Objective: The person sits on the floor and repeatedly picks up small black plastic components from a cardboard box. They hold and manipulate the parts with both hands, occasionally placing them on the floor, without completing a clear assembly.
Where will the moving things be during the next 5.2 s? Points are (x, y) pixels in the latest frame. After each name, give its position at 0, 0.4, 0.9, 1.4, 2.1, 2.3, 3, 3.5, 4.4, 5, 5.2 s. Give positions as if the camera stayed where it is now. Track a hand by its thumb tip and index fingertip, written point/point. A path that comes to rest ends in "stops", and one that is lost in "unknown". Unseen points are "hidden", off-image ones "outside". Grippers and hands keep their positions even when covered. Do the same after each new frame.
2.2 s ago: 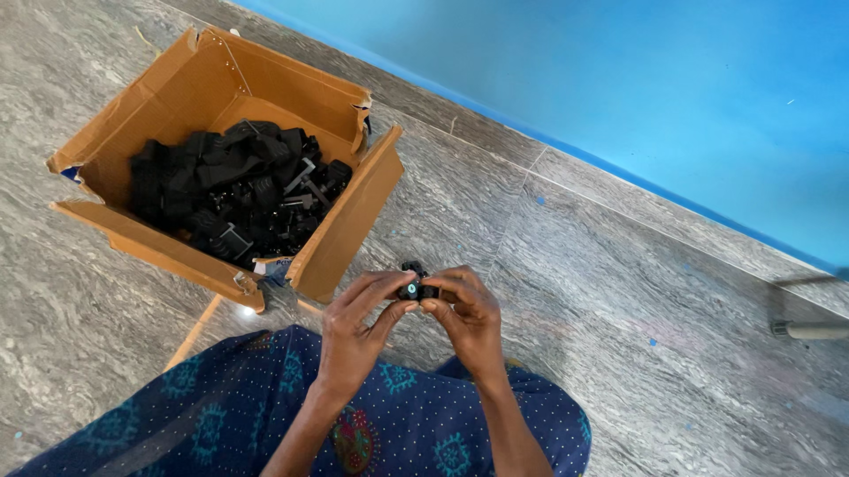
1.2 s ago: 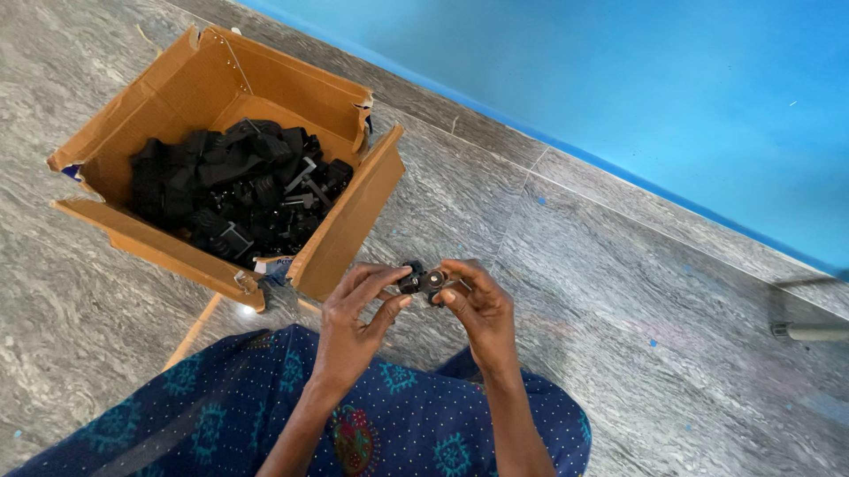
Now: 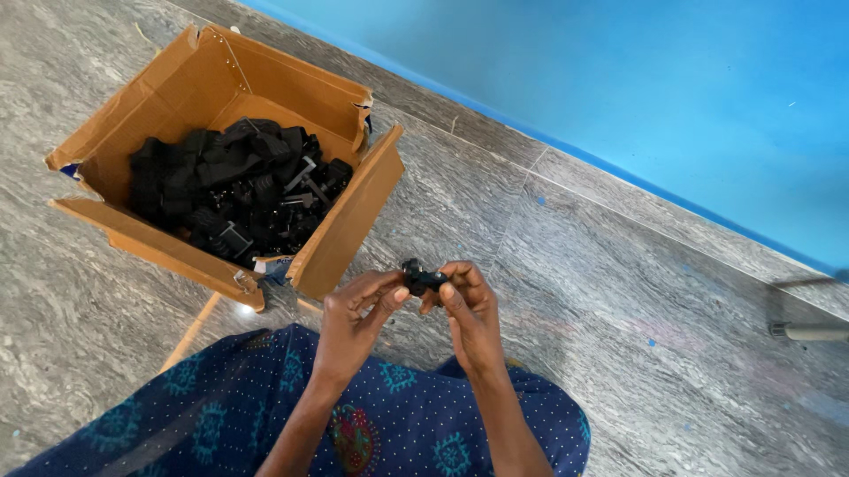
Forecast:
small black plastic mount with screws: (422, 277) (431, 284) (507, 316) (510, 325) (522, 329) (513, 322) (510, 330) (502, 331) (504, 338) (504, 331) (503, 331)
left hand: (405, 292)/(407, 274) (415, 293)/(420, 281) (480, 329)/(487, 305) (492, 336)/(496, 310) (504, 340)/(511, 307) (496, 331)/(500, 301) (491, 344)/(493, 311) stops
right hand: (443, 285)/(440, 275) (457, 295)/(453, 286) (509, 335)/(522, 304) (530, 362)/(536, 322) (540, 372)/(550, 341) (524, 369)/(543, 333) (502, 352)/(534, 337) (510, 354)/(521, 330) (538, 361)/(499, 344) (500, 348)/(530, 340) (506, 352)/(529, 337)

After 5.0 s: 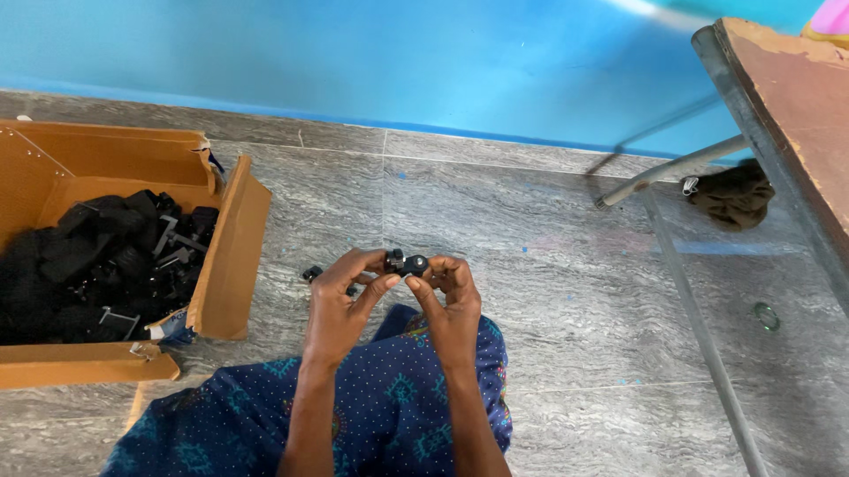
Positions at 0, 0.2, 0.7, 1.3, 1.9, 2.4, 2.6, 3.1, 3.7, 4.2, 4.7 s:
right hand: (409, 280)/(428, 264) (414, 280)/(427, 262) (429, 277)/(412, 267) (417, 279)/(424, 261) (421, 281)/(417, 267) (431, 274)/(413, 267) (418, 279)/(429, 257) (423, 278)/(424, 260) (438, 271)/(418, 263) (424, 279)/(426, 266) (435, 273)/(413, 268)

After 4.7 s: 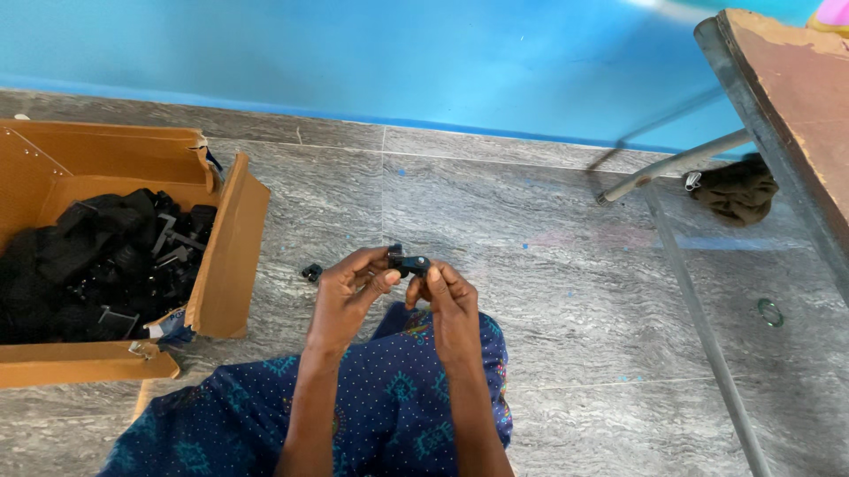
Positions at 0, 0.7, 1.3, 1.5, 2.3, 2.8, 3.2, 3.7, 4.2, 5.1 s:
right hand: (433, 269)/(411, 264) (427, 270)/(416, 259) (421, 273)/(424, 254) (421, 272)/(423, 256) (422, 273)/(423, 255) (427, 272)/(414, 261) (436, 267)/(413, 270) (416, 276)/(425, 257) (435, 270)/(412, 273) (420, 275)/(425, 259)

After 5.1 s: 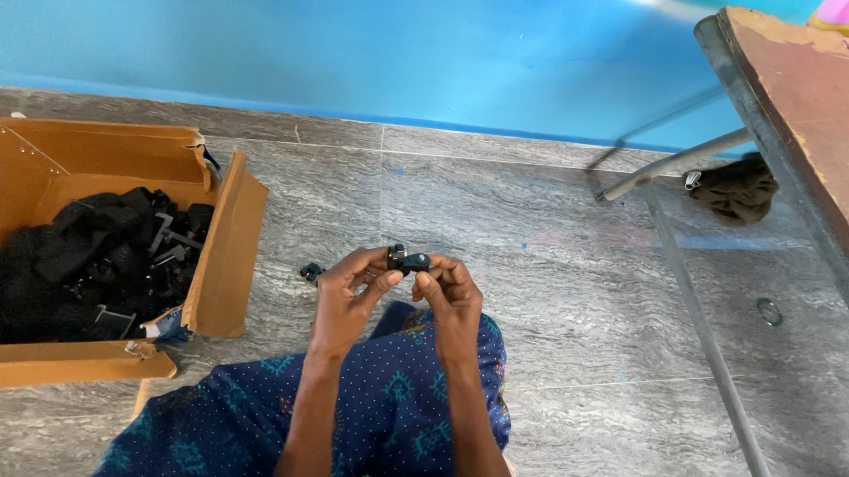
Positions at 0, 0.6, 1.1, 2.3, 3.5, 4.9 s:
right hand: (420, 276)/(425, 259) (435, 267)/(410, 266) (422, 271)/(423, 254) (420, 269)/(423, 255) (438, 267)/(411, 269) (432, 268)/(419, 254)

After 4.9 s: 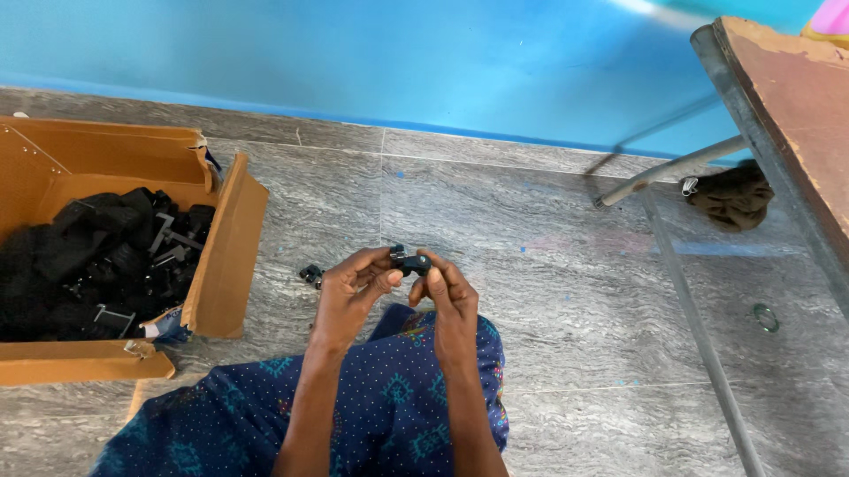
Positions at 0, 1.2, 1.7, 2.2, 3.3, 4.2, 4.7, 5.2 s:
left hand: (399, 275)/(397, 254) (400, 275)/(398, 252) (401, 277)/(397, 253) (399, 277)/(399, 255) (402, 285)/(407, 257) (396, 266)/(398, 241) (411, 280)/(412, 261) (416, 291)/(412, 273)
right hand: (432, 271)/(418, 256) (433, 273)/(431, 253) (424, 277)/(426, 257) (438, 271)/(411, 271) (417, 282)/(419, 267) (413, 284)/(425, 261) (409, 286)/(427, 265) (415, 293)/(428, 270)

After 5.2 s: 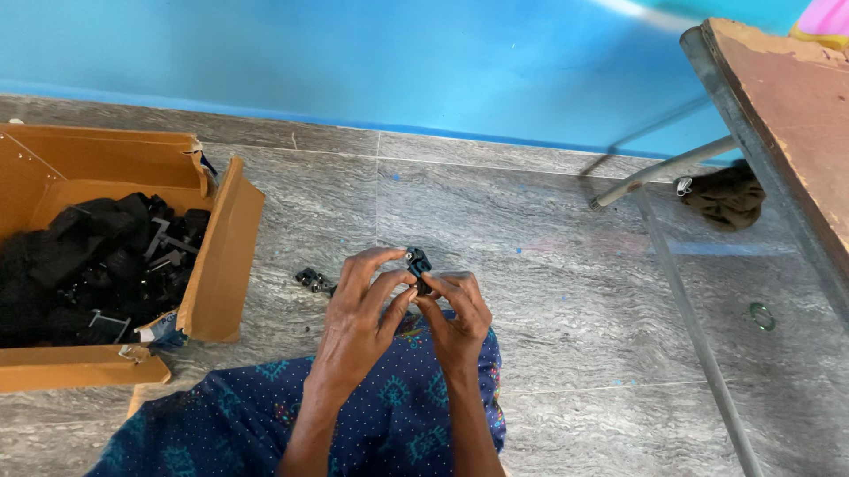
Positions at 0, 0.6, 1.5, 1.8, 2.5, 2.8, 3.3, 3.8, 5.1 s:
small black plastic mount with screws: (419, 269) (413, 275) (409, 294) (418, 282) (416, 277) (414, 279) (416, 283) stops
left hand: (414, 295)/(410, 278) (408, 296)/(406, 286) (408, 298)/(404, 291) (415, 310)/(409, 293) (417, 307)/(411, 296) (414, 314)/(416, 306) (417, 319)/(418, 310) (416, 317)/(420, 309) (426, 315)/(422, 307)
right hand: (413, 297)/(426, 274) (412, 303)/(422, 275) (408, 307)/(413, 285) (415, 304)/(426, 282) (419, 306)/(429, 286) (419, 310)/(432, 289) (422, 314)/(438, 296) (432, 312)/(442, 293) (435, 315)/(446, 299)

